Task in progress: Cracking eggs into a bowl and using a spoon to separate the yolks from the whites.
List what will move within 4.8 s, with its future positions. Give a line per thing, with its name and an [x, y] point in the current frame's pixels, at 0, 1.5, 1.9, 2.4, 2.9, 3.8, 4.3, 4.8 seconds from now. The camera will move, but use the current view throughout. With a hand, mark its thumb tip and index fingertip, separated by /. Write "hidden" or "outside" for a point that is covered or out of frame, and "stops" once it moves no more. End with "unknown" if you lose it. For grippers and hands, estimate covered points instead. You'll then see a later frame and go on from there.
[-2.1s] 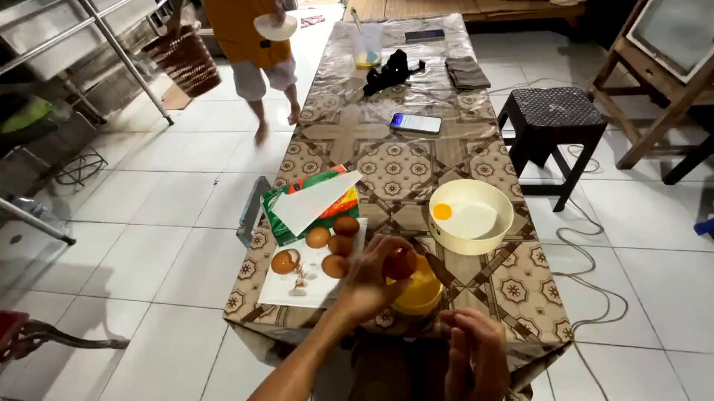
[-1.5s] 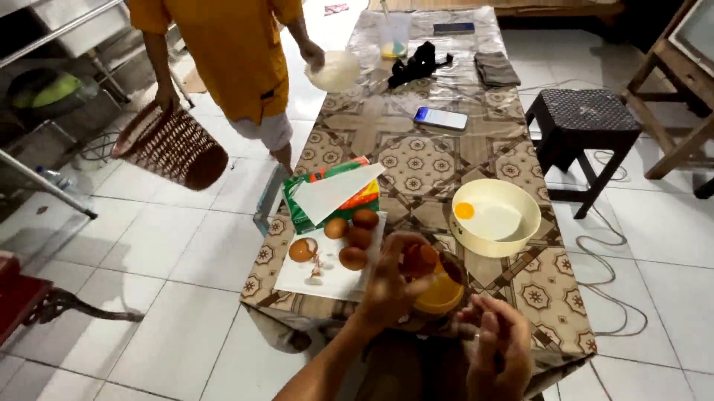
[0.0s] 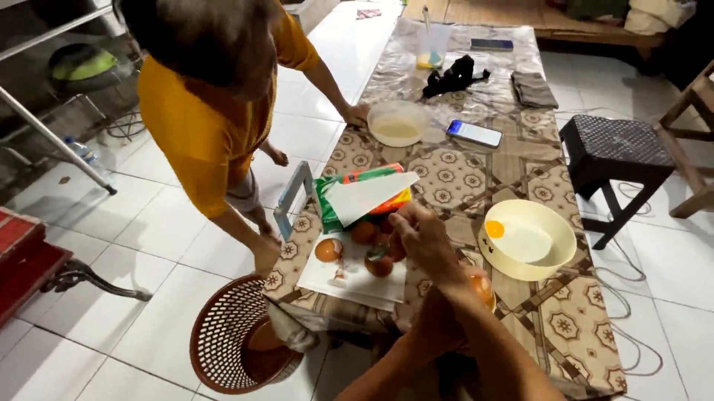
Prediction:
cracked brown egg: [473, 281] [455, 280] stops
metal spoon: hidden [540, 297] [511, 305] [495, 304] [495, 309] [483, 313] [480, 315] [487, 316]
left hand: [475, 306]/[485, 291] [457, 297]/[467, 267] [458, 297]/[471, 264] [456, 297]/[475, 263] [458, 294]/[468, 260] [443, 289]/[472, 267] stops
right hand: [392, 216]/[396, 230] [577, 294]/[549, 294] [534, 340]/[524, 323] [485, 345]/[490, 328] [482, 349]/[488, 336] [463, 351]/[471, 334] [458, 355]/[464, 338] [469, 357]/[472, 343]

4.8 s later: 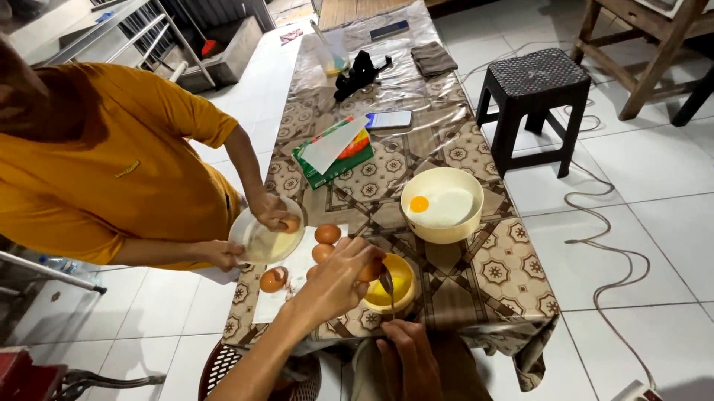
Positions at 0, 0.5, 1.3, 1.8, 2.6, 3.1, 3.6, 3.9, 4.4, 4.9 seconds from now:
metal spoon: [390, 299] [393, 294] [404, 289] [405, 299] [403, 290] [417, 289] [411, 293] [391, 300] [386, 297] [386, 296]
left hand: [358, 283]/[380, 258] [357, 281]/[382, 253] [373, 286]/[365, 256] [380, 282]/[366, 258] [359, 283]/[373, 254] [355, 273]/[375, 259] [368, 267]/[384, 254] stops
right hand: [381, 343]/[383, 328] [386, 341]/[387, 324] [426, 320]/[416, 305] [427, 317]/[423, 298] [420, 324]/[419, 309] [438, 315]/[436, 300] [433, 317]/[434, 305] [412, 329]/[406, 314] [402, 324]/[397, 309] [397, 321]/[397, 304]

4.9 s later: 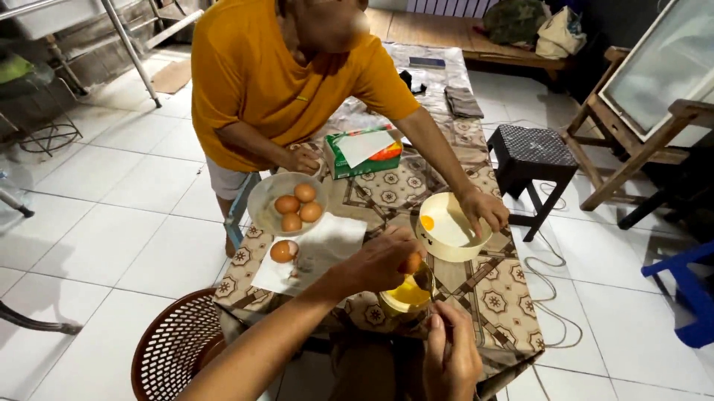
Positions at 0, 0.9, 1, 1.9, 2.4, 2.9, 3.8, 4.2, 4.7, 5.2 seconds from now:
metal spoon: [431, 294] [433, 295] [434, 295] [436, 288] [445, 296] [443, 293] [458, 291] [457, 298] [458, 293] [452, 288]
left hand: [400, 263]/[418, 261] [404, 261]/[408, 267] [401, 261]/[407, 266] [399, 264]/[416, 250] [394, 267]/[420, 250] [397, 271]/[412, 250] [398, 254]/[413, 256] [400, 251]/[412, 262] [408, 252]/[416, 261] [410, 253]/[416, 258]
right hand: [438, 319]/[438, 305] [451, 319]/[448, 305] [453, 317]/[452, 303] [449, 320]/[449, 301] [459, 327]/[455, 309] [464, 325]/[456, 309] [479, 310]/[468, 305] [487, 303]/[471, 304] [485, 304]/[472, 303] [473, 303]/[460, 301]

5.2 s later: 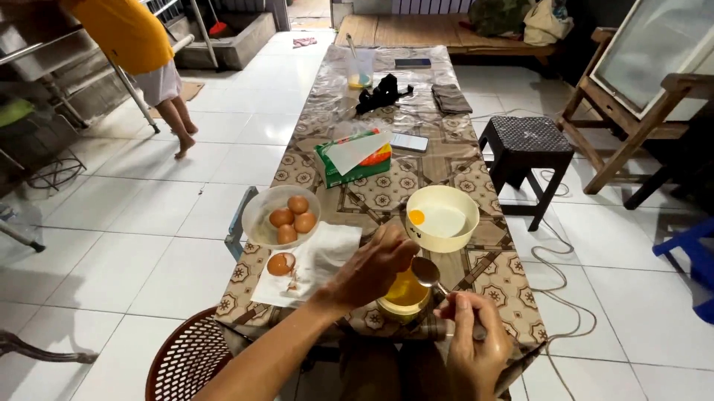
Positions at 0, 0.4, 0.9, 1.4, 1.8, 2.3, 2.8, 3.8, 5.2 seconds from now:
left hand: [401, 255]/[405, 259] [402, 260]/[404, 259] [403, 268]/[407, 259] [400, 265]/[404, 262] [398, 273]/[406, 261] [394, 273]/[407, 256] [400, 281]/[405, 260] [389, 265]/[405, 257] [392, 264]/[404, 263]
right hand: [462, 299]/[450, 299] [452, 301]/[441, 302] [452, 299]/[439, 303] [456, 304]/[442, 305] [467, 302]/[452, 302] [477, 302]/[462, 302] [467, 302]/[452, 303] [469, 313]/[455, 311] [456, 300]/[442, 301]

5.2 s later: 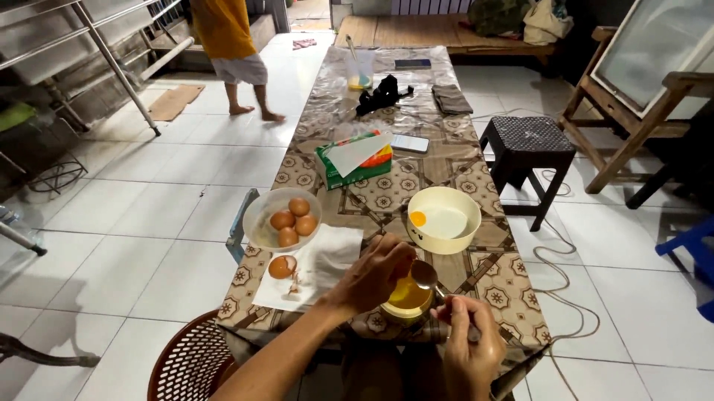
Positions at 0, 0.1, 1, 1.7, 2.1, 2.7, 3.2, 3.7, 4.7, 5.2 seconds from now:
left hand: [394, 266]/[407, 266] [390, 267]/[405, 267] [401, 290]/[406, 265] [403, 293]/[404, 261] [405, 294]/[406, 260] [409, 286]/[407, 253] [402, 273]/[410, 255] [405, 278]/[405, 253] [401, 278]/[414, 262] [399, 279]/[409, 264]
right hand: [459, 302]/[446, 303] [465, 300]/[451, 302] [457, 306]/[445, 305] [466, 305]/[452, 306] [461, 305]/[447, 307] [460, 309]/[452, 307] [462, 312]/[451, 312] [469, 311]/[458, 309] [452, 320]/[442, 312] [441, 319]/[435, 312]

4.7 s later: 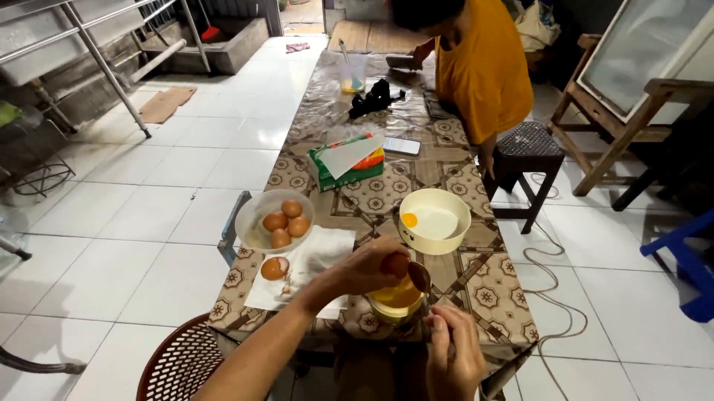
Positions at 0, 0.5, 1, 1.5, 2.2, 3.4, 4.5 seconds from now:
left hand: [393, 278]/[406, 263] [391, 280]/[402, 264] [390, 280]/[395, 270] [394, 272]/[388, 272] [399, 278]/[397, 278] [396, 292]/[398, 259] [397, 285]/[401, 257]
right hand: [443, 318]/[434, 310] [432, 317]/[427, 311] [439, 321]/[429, 314] [450, 318]/[437, 313] [469, 302]/[451, 300] [444, 317]/[429, 325] [445, 315]/[432, 320]

